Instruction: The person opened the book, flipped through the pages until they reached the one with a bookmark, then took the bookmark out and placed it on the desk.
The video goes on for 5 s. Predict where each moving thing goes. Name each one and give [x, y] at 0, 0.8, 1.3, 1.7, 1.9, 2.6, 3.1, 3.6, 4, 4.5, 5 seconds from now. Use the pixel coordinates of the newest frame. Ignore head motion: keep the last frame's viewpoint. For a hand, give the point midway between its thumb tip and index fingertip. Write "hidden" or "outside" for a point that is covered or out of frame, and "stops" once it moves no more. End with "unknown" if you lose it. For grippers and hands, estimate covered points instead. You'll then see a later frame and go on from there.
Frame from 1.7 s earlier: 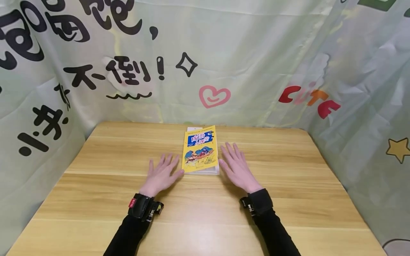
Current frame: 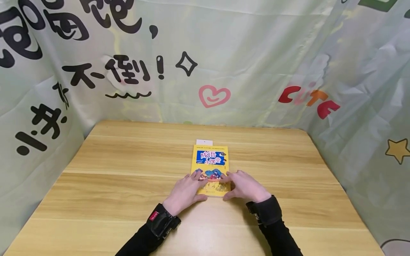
yellow paperback book: [211, 169] [211, 170] [211, 170] [211, 170] [211, 167] [206, 170] [195, 167] stops
left hand: [211, 190] [211, 190] [211, 189] [212, 189] [212, 183] [196, 164] [191, 174] [209, 188] [207, 191] [206, 190] [200, 167]
right hand: [224, 191] [224, 192] [225, 192] [224, 190] [219, 184] [216, 178] [220, 191] [224, 194] [222, 187] [218, 178] [215, 176]

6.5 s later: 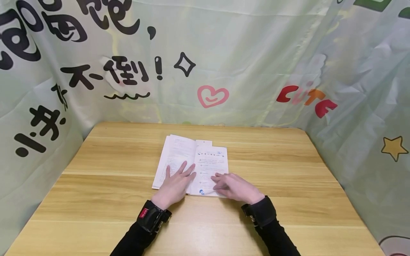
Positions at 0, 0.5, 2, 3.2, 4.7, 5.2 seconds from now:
left hand: [193, 180] [204, 188] [191, 164] [190, 178] [205, 188] [204, 182]
right hand: [218, 192] [221, 192] [208, 179] [213, 198] [211, 185] [213, 171]

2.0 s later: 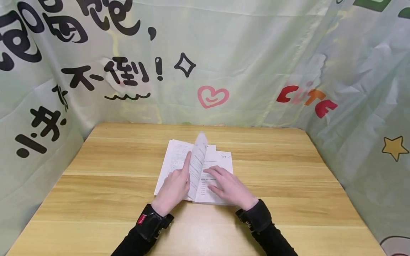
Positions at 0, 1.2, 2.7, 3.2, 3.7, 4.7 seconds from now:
left hand: [192, 165] [191, 178] [206, 188] [205, 182] [193, 165] [200, 182]
right hand: [209, 179] [214, 198] [212, 185] [213, 172] [207, 188] [210, 198]

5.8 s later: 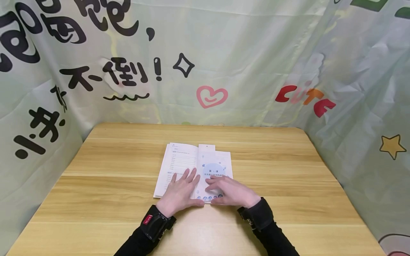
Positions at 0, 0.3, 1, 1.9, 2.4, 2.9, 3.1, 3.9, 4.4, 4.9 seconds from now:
green and white bookmark: [207, 147] [207, 147] [207, 147] [207, 147] [207, 147] [207, 147] [207, 147] [207, 147] [205, 166] [205, 166]
left hand: [204, 191] [206, 190] [205, 185] [188, 167] [187, 172] [190, 176] [194, 181] [199, 190] stops
right hand: [212, 198] [214, 199] [210, 182] [203, 189] [202, 195] [203, 197] [203, 197] [212, 177] [215, 167] [213, 169]

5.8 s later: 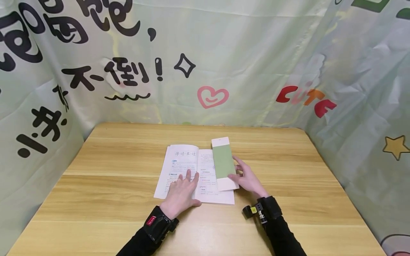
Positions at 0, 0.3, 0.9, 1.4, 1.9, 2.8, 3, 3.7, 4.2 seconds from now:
yellow paperback book: [196, 174] [196, 174] [196, 174] [196, 174] [196, 174] [196, 174] [197, 174] [197, 173] [209, 175]
green and white bookmark: [224, 164] [232, 160] [239, 160] [242, 161] stops
left hand: [203, 190] [202, 190] [203, 190] [203, 190] [202, 190] [202, 191] [203, 190] [197, 181] [200, 164]
right hand: [234, 167] [242, 164] [251, 164] [253, 164] [253, 167] [252, 169] [252, 169] [252, 168] [253, 163]

